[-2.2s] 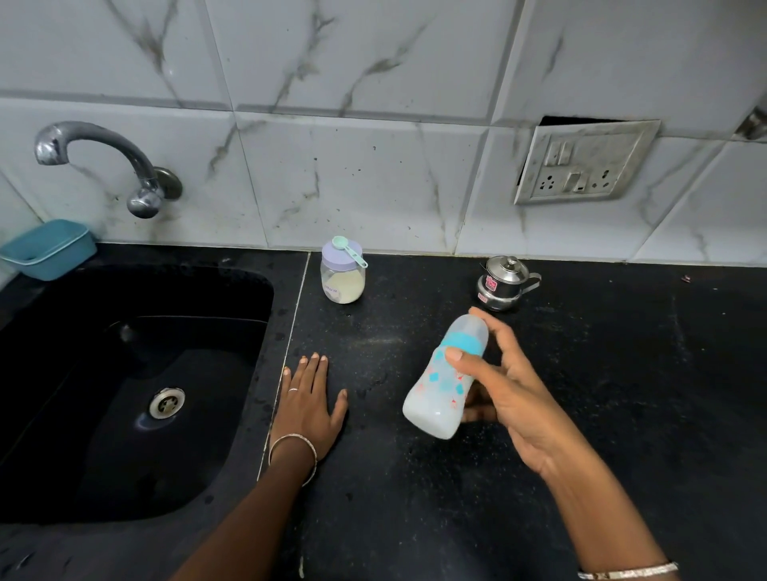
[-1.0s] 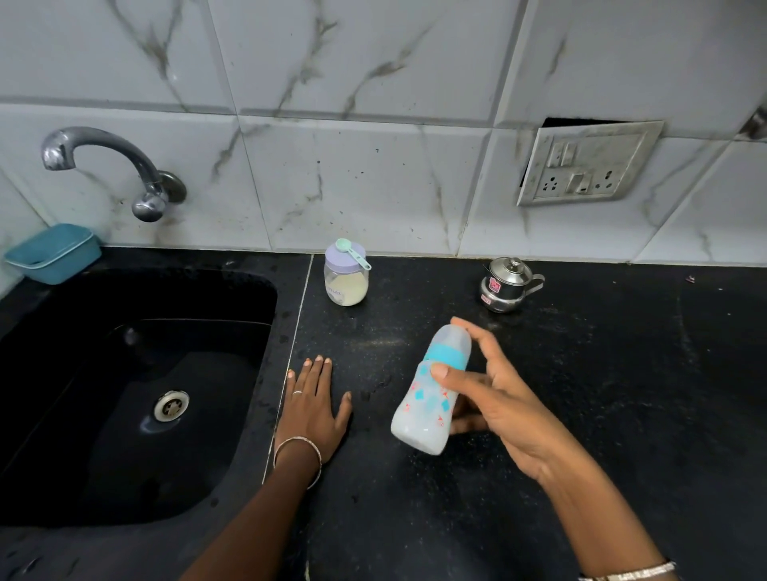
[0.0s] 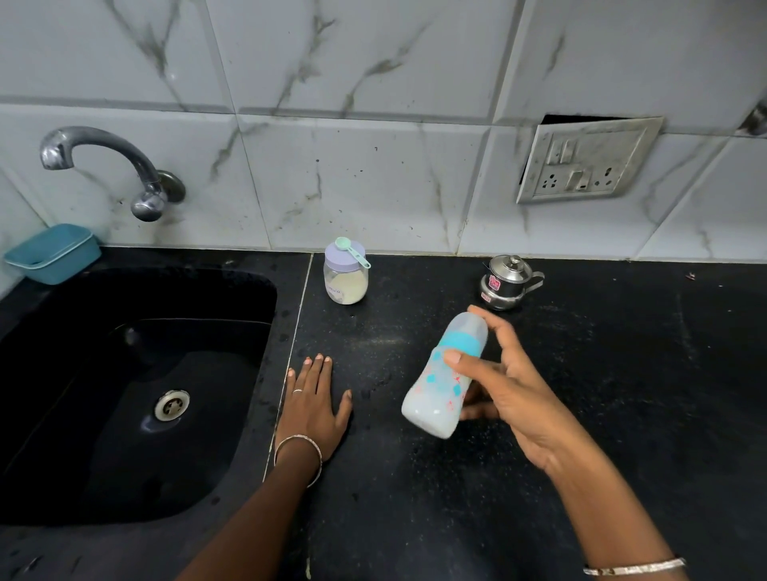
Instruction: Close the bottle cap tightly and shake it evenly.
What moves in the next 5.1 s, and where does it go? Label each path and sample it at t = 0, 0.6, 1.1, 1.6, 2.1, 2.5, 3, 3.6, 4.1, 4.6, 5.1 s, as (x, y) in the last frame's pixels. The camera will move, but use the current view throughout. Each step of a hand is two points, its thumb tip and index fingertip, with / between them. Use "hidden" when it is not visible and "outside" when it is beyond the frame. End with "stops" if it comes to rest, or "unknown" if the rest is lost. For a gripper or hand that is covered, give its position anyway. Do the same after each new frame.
baby bottle with blue collar and clear cap: (445, 375) (442, 376) (460, 346) (438, 379) (434, 366) (425, 403) (452, 360) (472, 353) (447, 379) (446, 359) (459, 363)
right hand: (444, 355)/(466, 309) (437, 358)/(466, 301) (454, 337)/(482, 285) (432, 367)/(449, 305) (429, 365)/(451, 306) (420, 388)/(431, 326) (451, 355)/(471, 304) (472, 349)/(496, 299) (444, 365)/(465, 307) (442, 351)/(468, 302) (457, 348)/(478, 310)

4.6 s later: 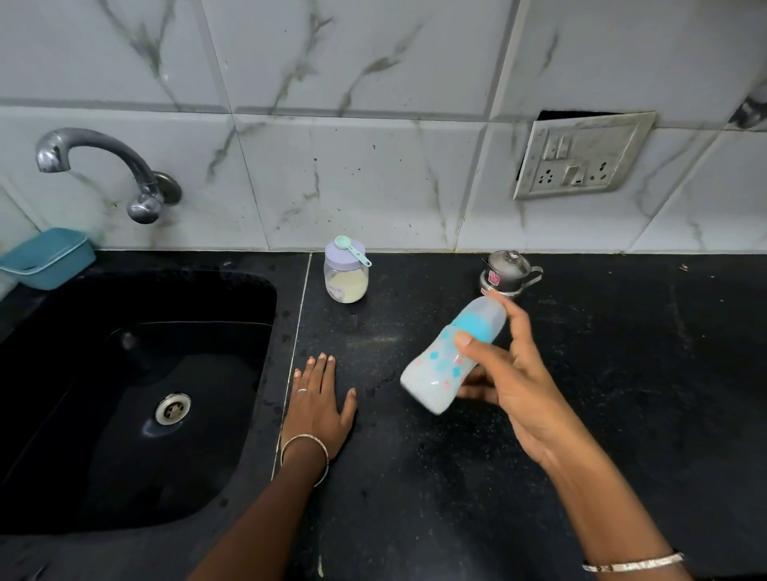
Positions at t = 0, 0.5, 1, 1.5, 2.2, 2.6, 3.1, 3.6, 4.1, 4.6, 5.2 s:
baby bottle with blue collar and clear cap: (453, 353) (465, 357) (444, 379) (461, 355) (462, 358) (485, 344) (470, 359) (449, 366) (469, 341) (460, 353) (472, 345)
right hand: (449, 346)/(473, 297) (464, 343)/(483, 304) (444, 363)/(463, 320) (463, 338)/(487, 305) (464, 338)/(491, 308) (484, 332)/(510, 306) (476, 338)/(495, 311) (452, 346)/(470, 308) (470, 330)/(493, 303) (464, 338)/(484, 302) (480, 326)/(496, 295)

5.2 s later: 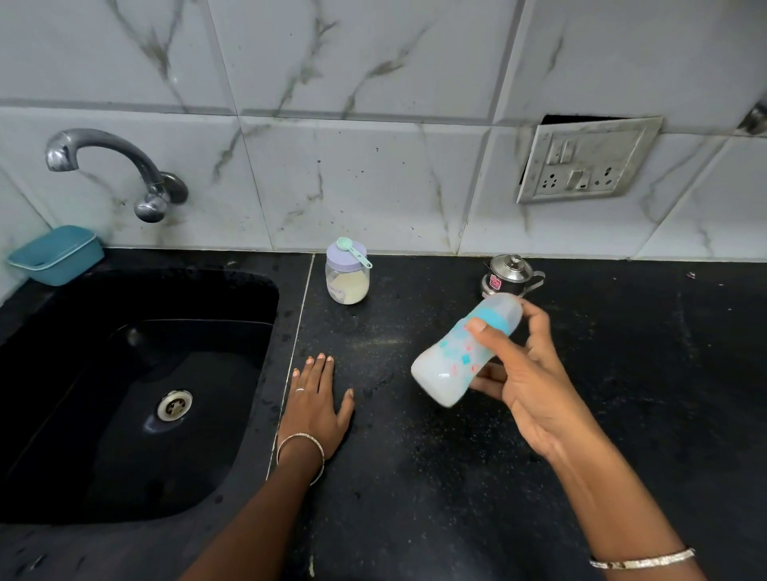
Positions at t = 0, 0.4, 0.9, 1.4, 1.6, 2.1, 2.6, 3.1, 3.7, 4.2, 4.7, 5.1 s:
baby bottle with blue collar and clear cap: (466, 349) (469, 341) (460, 360) (465, 358) (482, 334) (467, 360) (473, 347) (484, 360) (488, 363) (478, 364) (472, 342) (476, 339)
left hand: (347, 389)/(326, 357) (347, 388)/(326, 355) (347, 387)/(326, 355) (348, 387)/(326, 355) (347, 388)/(326, 356) (348, 389)/(327, 357) (349, 388)/(328, 355) (350, 391)/(328, 359) (361, 372)/(365, 356) (464, 284)/(473, 283) (476, 261)/(466, 256) (471, 258)/(476, 261)
right hand: (473, 330)/(492, 299) (462, 330)/(489, 287) (461, 342)/(477, 301) (470, 336)/(483, 299) (487, 321)/(502, 291) (471, 339)/(485, 298) (484, 333)/(494, 318) (505, 332)/(451, 334) (498, 346)/(443, 352) (498, 346)/(428, 349) (503, 343)/(429, 340) (463, 370)/(449, 341)

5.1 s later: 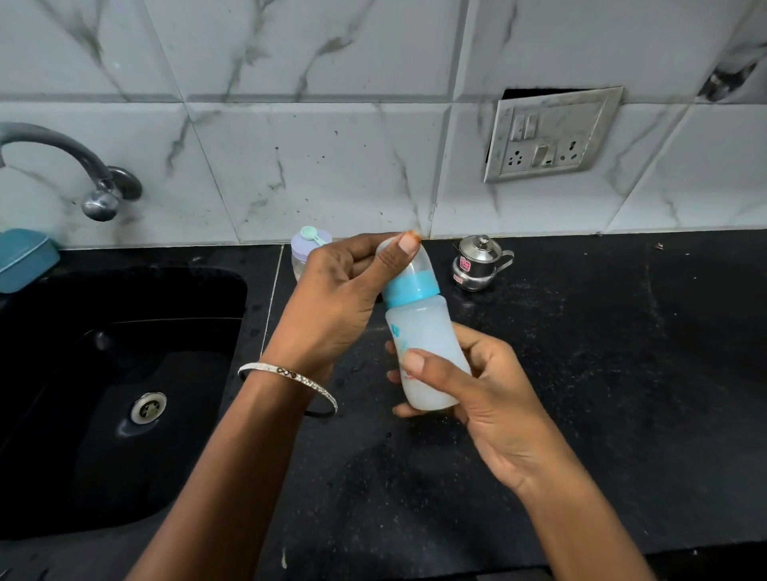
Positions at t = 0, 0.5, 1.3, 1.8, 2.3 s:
baby bottle with blue collar and clear cap: (421, 325) (434, 318) (422, 311) (429, 278) (397, 258)
left hand: (409, 242)/(418, 244) (396, 253)/(412, 248) (388, 277)/(388, 253) (353, 276)/(354, 270) (353, 276)/(355, 271)
right hand: (406, 357)/(398, 327) (399, 356)/(453, 316) (423, 315)/(391, 320) (409, 284)/(421, 276) (378, 268)/(403, 256)

